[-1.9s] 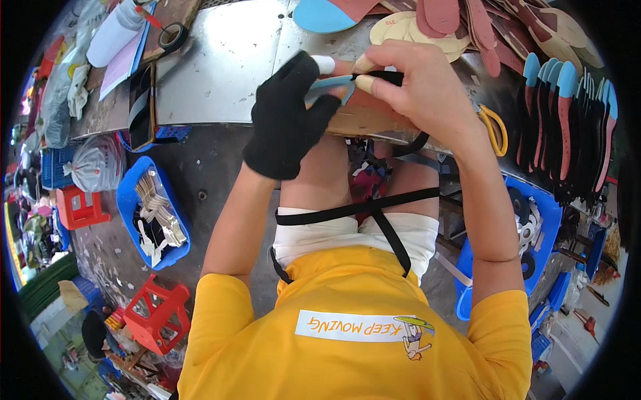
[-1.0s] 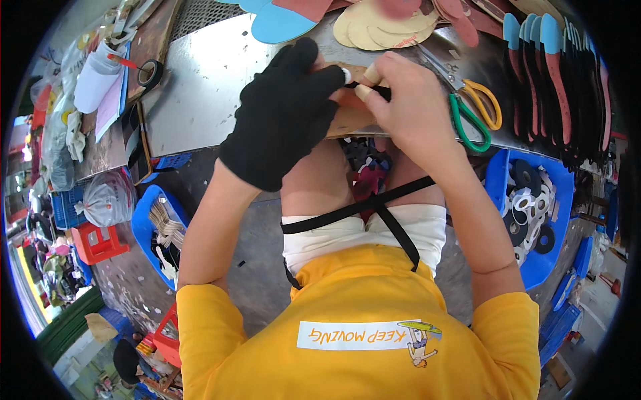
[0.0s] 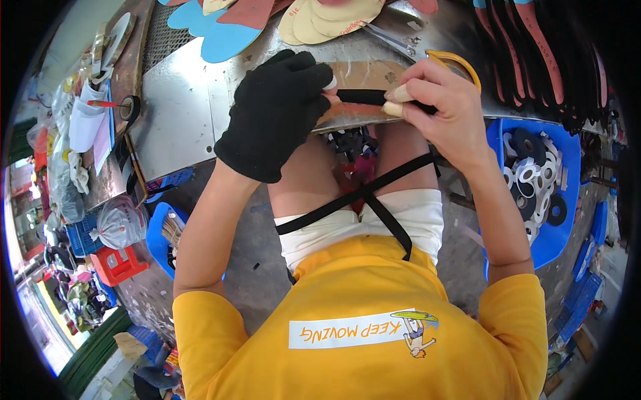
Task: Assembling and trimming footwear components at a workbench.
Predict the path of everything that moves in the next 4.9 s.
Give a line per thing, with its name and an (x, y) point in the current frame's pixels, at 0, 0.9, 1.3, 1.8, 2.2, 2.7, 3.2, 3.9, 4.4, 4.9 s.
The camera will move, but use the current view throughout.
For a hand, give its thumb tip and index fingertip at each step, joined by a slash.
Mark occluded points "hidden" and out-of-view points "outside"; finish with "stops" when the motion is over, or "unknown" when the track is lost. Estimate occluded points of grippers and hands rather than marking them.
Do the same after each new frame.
pink insole with blue toe: (339, 106) (312, 158) (293, 174) (290, 161) (308, 120) (269, 146) (270, 193) (254, 161) (274, 142) (285, 133)
scissors with green and yellow handles: (421, 55) (421, 55) (421, 55) (421, 55) (421, 55) (421, 55) (428, 63) (357, 176) (397, 103) (387, 58)
black edging strip: (366, 97) (399, 111) (335, 102) (315, 120) (329, 82) (333, 127) (309, 177) (261, 112) (278, 72) hidden
left hand: (324, 98)/(325, 84) (312, 180)/(315, 146) (267, 138)/(293, 120) (244, 118)/(262, 82) (325, 108)/(321, 76) (275, 115)/(293, 108) (241, 148)/(279, 147) (219, 123)/(238, 105) (245, 115)/(272, 100) (277, 103)/(303, 95)
right hand: (394, 107)/(398, 97) (479, 94)/(475, 98) (384, 159)/(387, 151) (359, 143)/(370, 129) (338, 131)/(342, 121) (359, 133)/(358, 127) (445, 73)/(448, 57) (359, 239)/(367, 190) (397, 139)/(412, 126) (397, 93)/(384, 105)

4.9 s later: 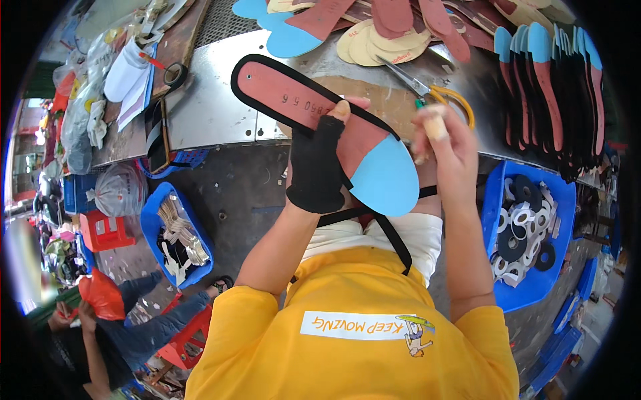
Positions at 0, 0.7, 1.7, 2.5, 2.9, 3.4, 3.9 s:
pink insole with blue toe: (335, 130) (377, 128) (412, 139) (405, 134) (397, 149) (376, 131) (545, 76)
black edging strip: hidden hidden hidden (345, 133) (361, 144) (380, 158) (399, 173)
left hand: (338, 104)/(356, 104) (363, 99)/(368, 97) (401, 157)/(404, 126) (389, 176)/(379, 161) (383, 188)/(381, 164) (355, 129)/(361, 123) (365, 152)/(392, 126)
right hand: (429, 119)/(418, 126) (388, 120)/(402, 124) (450, 73)/(444, 81) (391, 123)/(446, 51) (394, 106)/(437, 42) (391, 175)/(392, 161) (528, 124)/(546, 96)

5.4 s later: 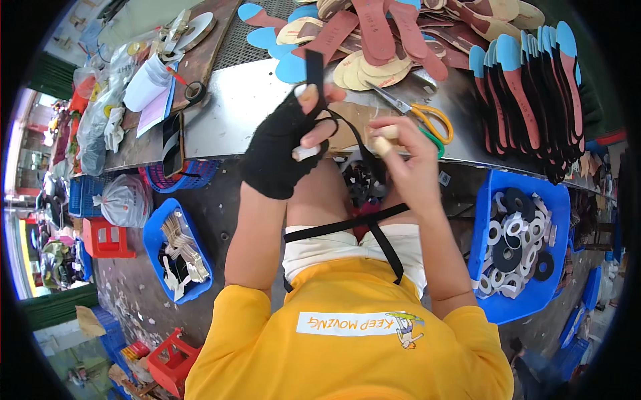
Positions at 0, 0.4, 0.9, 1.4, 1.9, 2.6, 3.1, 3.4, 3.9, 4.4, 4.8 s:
pink insole with blue toe: (325, 44) (325, 44) (325, 44) (325, 44) (325, 44) (325, 44) (301, 6) (325, 110) (331, 113) (312, 117) (305, 118)
black edging strip: (335, 118) (357, 146) (356, 168) (331, 167) (311, 164) (438, 139) (409, 149) (447, 114) (404, 141) (339, 99) (337, 101)
left hand: (304, 85)/(338, 90) (326, 132)/(361, 134) (309, 138)/(336, 149) (271, 91)/(289, 71) (179, 103)/(187, 85) (347, 101)/(338, 84) (306, 22)/(296, 10) (325, 142)/(342, 99) (313, 120)/(304, 94) (309, 118)/(301, 110) (310, 116)/(303, 106)
right hand: (378, 143)/(376, 131) (374, 157)/(371, 149) (369, 176)/(363, 180) (352, 179)/(335, 165) (370, 202)/(368, 196) (471, 122)/(455, 121) (399, 130)/(392, 131) (446, 100)/(434, 95) (395, 139)/(396, 133) (333, 99)/(333, 94) (323, 108)/(324, 99)

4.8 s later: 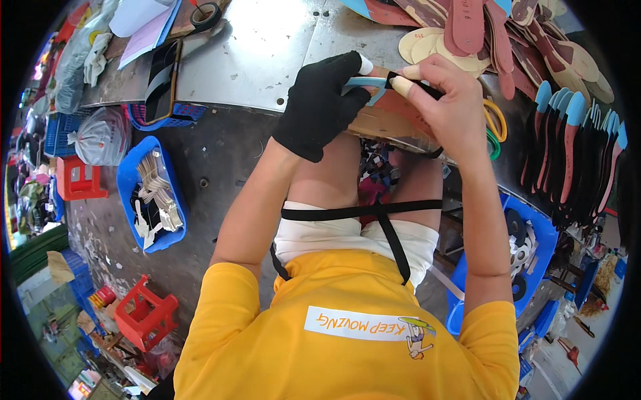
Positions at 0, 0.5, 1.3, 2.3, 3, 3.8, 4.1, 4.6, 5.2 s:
pink insole with blue toe: (386, 98) (400, 98) (436, 115) (455, 139) (451, 168) (485, 192) (478, 179) (442, 145) (405, 212)
scissors with green and yellow handles: (491, 122) (491, 122) (491, 122) (491, 122) (491, 122) (491, 122) (491, 122) (491, 122) (469, 102)
black edging strip: (419, 86) (424, 91) (440, 112) (456, 137) (478, 166) (469, 146) (467, 138) (453, 167) (409, 183)
left hand: (375, 90)/(369, 74) (386, 93)/(386, 77) (405, 100)/(420, 90) (430, 127)/(438, 117) (420, 167)/(433, 145) (471, 130)/(466, 106) (472, 111)/(465, 99) (438, 132)/(440, 126) (385, 167)/(396, 158)
right hand: (399, 88)/(401, 76) (404, 88)/(408, 76) (418, 107)/(426, 102) (471, 148)/(470, 134) (505, 156)/(496, 166) (461, 184)/(471, 175) (458, 179)/(466, 171) (462, 163)/(457, 163) (486, 131)/(493, 113)

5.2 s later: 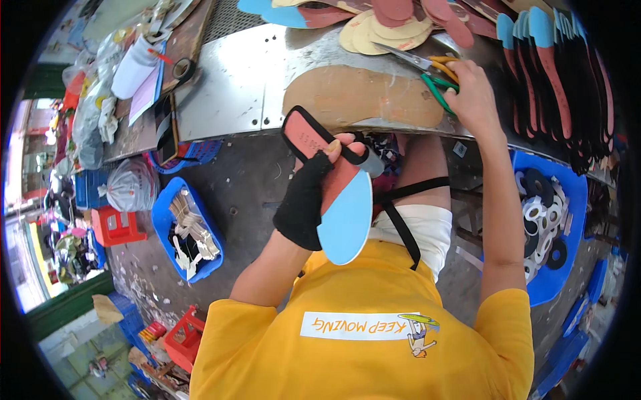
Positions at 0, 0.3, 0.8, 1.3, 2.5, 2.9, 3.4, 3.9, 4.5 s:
pink insole with blue toe: (335, 180) (321, 188) (332, 190) (338, 147) (400, 158) (399, 167) (397, 120) (383, 131) (399, 107)
scissors with green and yellow handles: (428, 66) (437, 173) (393, 213) (440, 85) stops
black edging strip: (361, 158) (339, 157) (343, 165) (367, 137) hidden hidden hidden hidden hidden
left hand: (328, 150)/(343, 140) (305, 157)/(323, 146) (318, 161)/(334, 154) (339, 127)/(356, 118) (400, 151)/(400, 139) (402, 163)/(404, 161) (380, 133)/(385, 115) (371, 134)/(370, 109) (381, 153)/(377, 135)
right hand: (453, 87)/(453, 67) (427, 200)/(430, 172) (383, 241)/(407, 220) (445, 118)/(464, 93) (393, 82)/(404, 64) (406, 63)/(375, 72) (415, 52)/(412, 66) (422, 60)/(416, 64) (384, 96)/(441, 34)

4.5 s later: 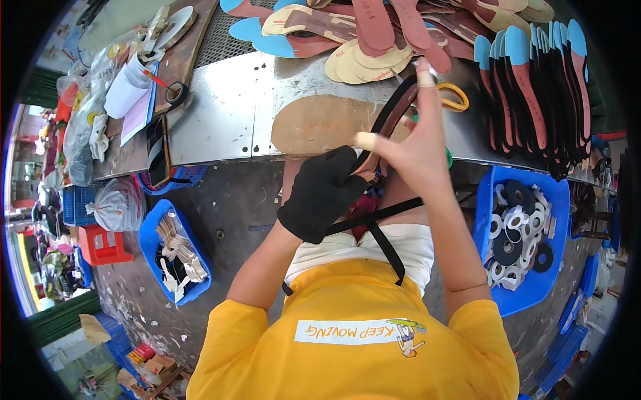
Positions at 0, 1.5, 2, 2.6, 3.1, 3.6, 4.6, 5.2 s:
pink insole with blue toe: (381, 135) (596, 83) (596, 100) hidden hidden hidden hidden hidden
black edging strip: (366, 219) (366, 219) (366, 219) (329, 228) (303, 242) (367, 218) (336, 223) (388, 237)
left hand: (365, 177)/(360, 161) (331, 160)/(357, 161) (284, 208)/(285, 204) (288, 243)/(280, 230) (242, 260)/(233, 252) (248, 231)/(246, 215) (217, 224)/(217, 208) (395, 266)/(404, 225)
right hand: (367, 125)/(421, 64) (582, 107)/(598, 104) (496, 157)/(505, 145) (367, 216)/(367, 201) (346, 225)/(344, 205) (525, 219)/(506, 219) (412, 233)/(412, 235) (405, 252)/(411, 238)

